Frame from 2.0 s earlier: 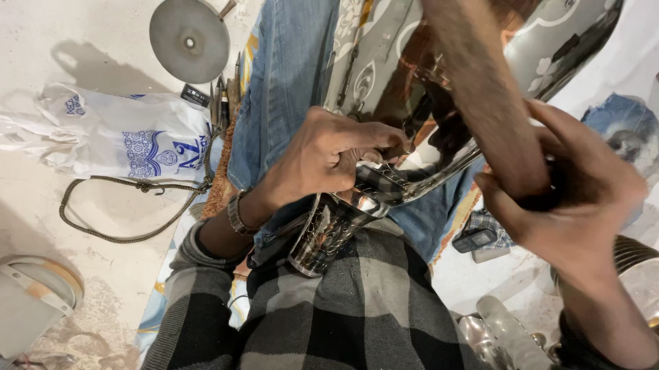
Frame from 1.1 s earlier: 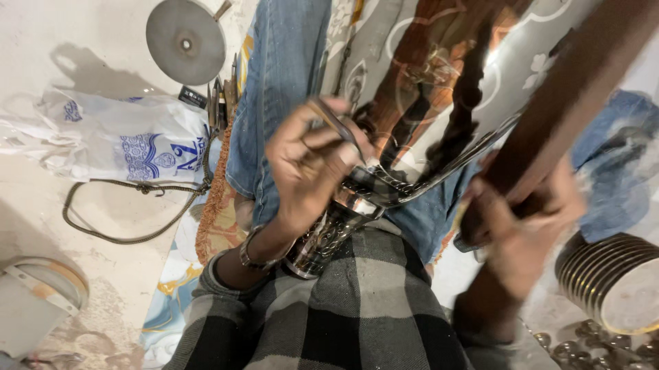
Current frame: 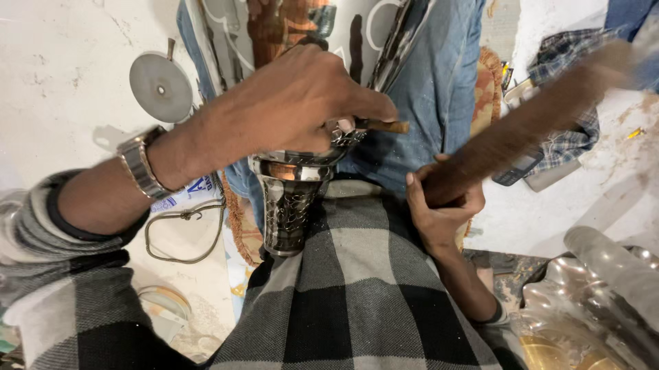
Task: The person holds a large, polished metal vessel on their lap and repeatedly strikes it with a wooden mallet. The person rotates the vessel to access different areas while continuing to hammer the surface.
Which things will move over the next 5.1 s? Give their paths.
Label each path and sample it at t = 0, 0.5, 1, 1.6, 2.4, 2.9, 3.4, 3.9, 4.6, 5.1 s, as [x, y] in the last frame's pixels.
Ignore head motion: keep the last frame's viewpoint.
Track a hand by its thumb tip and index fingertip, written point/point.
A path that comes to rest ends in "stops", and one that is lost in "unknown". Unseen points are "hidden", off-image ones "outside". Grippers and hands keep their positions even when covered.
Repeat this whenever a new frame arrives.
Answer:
wooden mallet stick: [525, 125] [494, 130] [437, 175] [475, 161] [428, 47] [359, 18] [437, 95] [433, 135] [437, 184] [436, 202]
small engraving chisel: [379, 125] [383, 140] [371, 155] [374, 143] [331, 107] [269, 91] [365, 122] [372, 134] [369, 150] [366, 160]
large polished metal vase: [304, 36] [310, 26] [309, 27] [306, 26] [302, 23] [315, 42] [306, 26] [310, 26] [304, 20] [304, 21]
left hand: [335, 107]/[388, 101] [341, 121]/[388, 129] [337, 130]/[383, 138] [338, 121]/[371, 127] [297, 137]/[322, 95] [281, 103]/[276, 75] [316, 121]/[362, 104] [364, 140]/[378, 118] [337, 127]/[383, 133] [330, 139]/[368, 139]
right hand: [412, 174]/[436, 159] [396, 144]/[413, 148] [376, 146]/[384, 135] [400, 145]/[425, 138] [469, 133]/[471, 107] [421, 104]/[428, 75] [389, 166]/[403, 155] [406, 167]/[423, 162] [381, 147]/[394, 142] [390, 154]/[406, 150]

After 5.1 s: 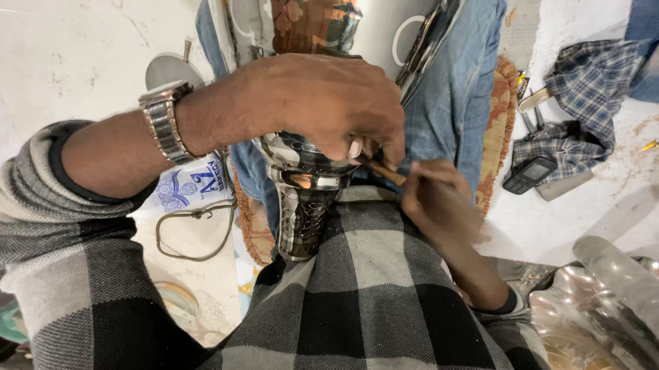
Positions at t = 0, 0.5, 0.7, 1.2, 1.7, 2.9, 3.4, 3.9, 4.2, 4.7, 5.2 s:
wooden mallet stick: [451, 214] [507, 175] [518, 165] [389, 103] [319, 79] [546, 234] [426, 174] [417, 63] [290, 88] [286, 118] [361, 49]
small engraving chisel: [383, 171] [381, 154] [383, 148] [340, 137] [292, 124] [379, 164] [371, 162] [294, 131] [294, 135] [314, 123] [334, 110]
large polished metal vase: [327, 33] [325, 34] [325, 37] [331, 28] [328, 20] [329, 40] [325, 43] [308, 49] [317, 29] [330, 37] [321, 51]
left hand: [348, 149]/[386, 150] [351, 113]/[388, 127] [318, 114]/[380, 120] [322, 145]/[336, 122] [288, 123]/[294, 116] [352, 132]/[395, 141] [369, 144]/[383, 155] [296, 132]/[278, 112] [296, 137]/[283, 128] [304, 152]/[306, 149] [307, 134]/[324, 96]
right hand: [406, 164]/[423, 162] [446, 148]/[430, 144] [420, 172]/[430, 165] [483, 158]/[493, 133] [457, 137]/[456, 101] [415, 178]/[431, 178] [410, 176]/[430, 171] [416, 142]/[438, 116] [399, 123]/[398, 76] [435, 138]/[430, 90] [430, 126]/[433, 101]

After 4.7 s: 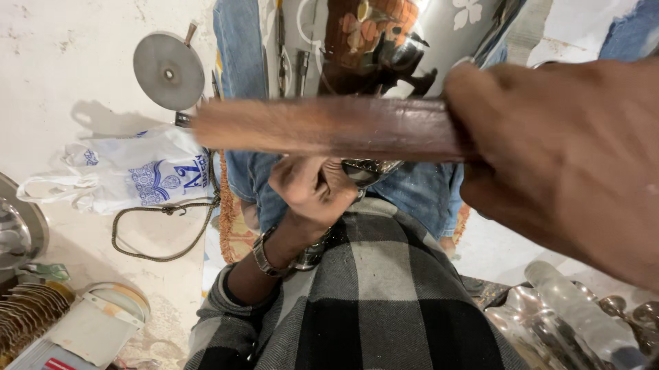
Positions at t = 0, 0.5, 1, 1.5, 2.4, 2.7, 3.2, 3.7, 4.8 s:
wooden mallet stick: [335, 127] [409, 73] [457, 160] [563, 190] [372, 106] [339, 139] [329, 124] [317, 141] [478, 42]
small engraving chisel: [353, 135] [374, 126] [411, 159] [408, 159] hidden hidden hidden hidden [385, 133]
large polished metal vase: [381, 57] [372, 69] [380, 59] [378, 61] [370, 47] [375, 54] [380, 47] [374, 43] [368, 45]
left hand: [332, 162]/[337, 159] [340, 145]/[370, 112] [364, 125]/[424, 143] [362, 131]/[414, 142] [328, 153]/[330, 121] [326, 170]/[325, 168] [320, 155]/[323, 165] [330, 164]/[325, 165] [349, 134]/[379, 110]
right hand: [481, 168]/[488, 124] [464, 154]/[468, 132] [425, 211]/[440, 200] [458, 198]/[467, 196] [508, 160]/[503, 133] [489, 174]/[483, 127] [468, 154]/[479, 126] [453, 152]/[444, 109] [451, 156]/[456, 149]

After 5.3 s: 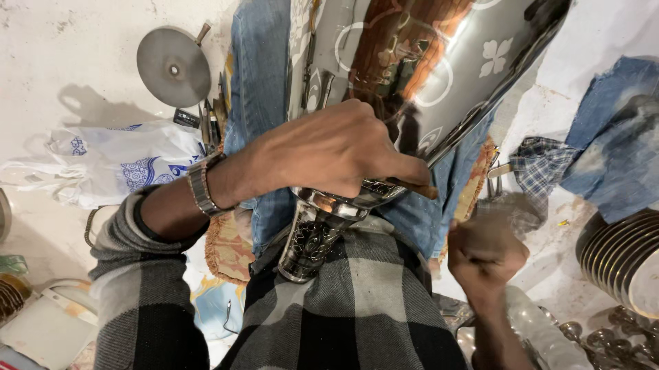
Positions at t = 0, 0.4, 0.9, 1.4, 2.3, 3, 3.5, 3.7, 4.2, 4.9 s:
wooden mallet stick: [492, 228] [509, 180] [364, 116] [345, 153] [346, 76] [427, 58] [511, 111] [469, 158] [466, 177] [410, 70]
small engraving chisel: [414, 186] [400, 165] [358, 160] [353, 156] [342, 147] [366, 149] [409, 156] [407, 170] [400, 169] [359, 148]
large polished metal vase: [402, 77] [403, 81] [415, 63] [403, 80] [396, 88] [387, 93] [397, 77] [398, 77] [397, 83] [394, 87]
left hand: [371, 152]/[426, 174] [360, 165]/[393, 151] [347, 180]/[354, 144] [352, 195]/[341, 176] [337, 157]/[321, 130] [341, 165]/[362, 129] [358, 149]/[414, 139] [365, 144]/[425, 158] [362, 146]/[414, 162] [344, 164]/[350, 126]
right hand: [452, 225]/[459, 235] [506, 223]/[505, 183] [490, 163]/[493, 143] [474, 193]/[490, 166] [452, 128]/[455, 92] [461, 145]/[480, 125] [451, 196]/[462, 188] [437, 219]/[450, 207] [470, 220]/[476, 225] [493, 172]/[493, 144]

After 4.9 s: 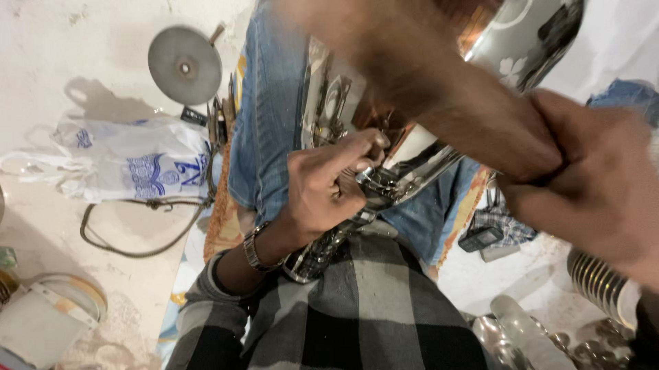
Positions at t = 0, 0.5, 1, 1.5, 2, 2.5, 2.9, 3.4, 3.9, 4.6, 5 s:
wooden mallet stick: [427, 82] [353, 122] [341, 104] [327, 57] [448, 89] [517, 167] [383, 46] [347, 118] [312, 35] [425, 71] [539, 148]
small engraving chisel: [374, 154] [360, 161] [358, 158] [360, 145] [395, 144] [402, 158] [364, 142] [352, 155] [346, 138] [386, 133] [394, 161]
large polished metal vase: [412, 98] [420, 76] [419, 72] [415, 83] [419, 80] [423, 81] [420, 87] [413, 67] [413, 79] [417, 72] [420, 72]
left hand: [357, 169]/[367, 133] [352, 176]/[359, 145] [352, 158]/[354, 149] [346, 153]/[357, 128] [354, 148]/[398, 133] [359, 148]/[399, 152] [349, 159]/[366, 132] [346, 171]/[356, 151] [341, 143]/[340, 119] [354, 139]/[383, 117] [355, 147]/[403, 150]
right hand: [504, 184]/[504, 157] [479, 161]/[488, 132] [477, 149]/[484, 129] [465, 135]/[475, 115] [461, 183]/[462, 163] [494, 204]/[507, 183] [482, 147]/[492, 134] [466, 139]/[462, 110] [430, 125]/[427, 97] [464, 166]/[460, 138] [482, 199]/[492, 190]

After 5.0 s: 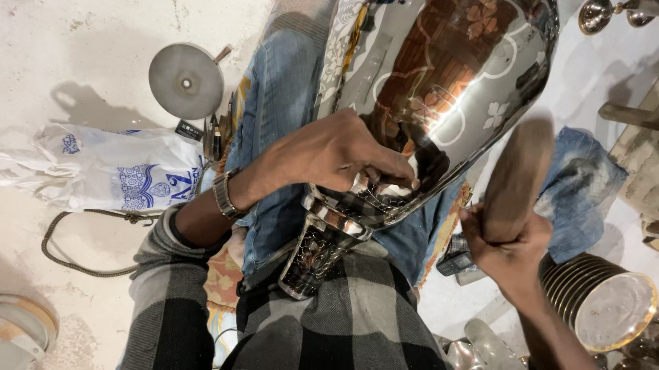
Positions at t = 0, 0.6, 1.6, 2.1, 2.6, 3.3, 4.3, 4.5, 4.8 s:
wooden mallet stick: [517, 177] [392, 68] [465, 227] [475, 181] [441, 180] [452, 246] [399, 165] [421, 142] [427, 191]
small engraving chisel: [395, 181] [356, 155] [420, 180] [409, 189] [407, 193] [426, 215] [368, 198] [393, 182] hidden
large polished metal vase: [422, 105] [413, 112] [425, 109] [424, 120] [429, 106] [433, 112] [429, 111] [444, 106] [426, 110]
left hand: [359, 167]/[405, 172] [342, 168]/[362, 145] [400, 190]/[424, 172] [378, 202]/[421, 174] [386, 200]/[415, 184] [408, 190]/[430, 197] [368, 196]/[385, 165] [381, 198]/[399, 172] [384, 200]/[397, 195]
right hand: [469, 220]/[478, 212] [467, 156]/[467, 135] [403, 253]/[421, 242] [432, 239]/[453, 225] [471, 259]/[485, 221] [403, 267]/[417, 260] [503, 242]/[508, 223] [490, 232]/[491, 209] [464, 248]/[476, 222]

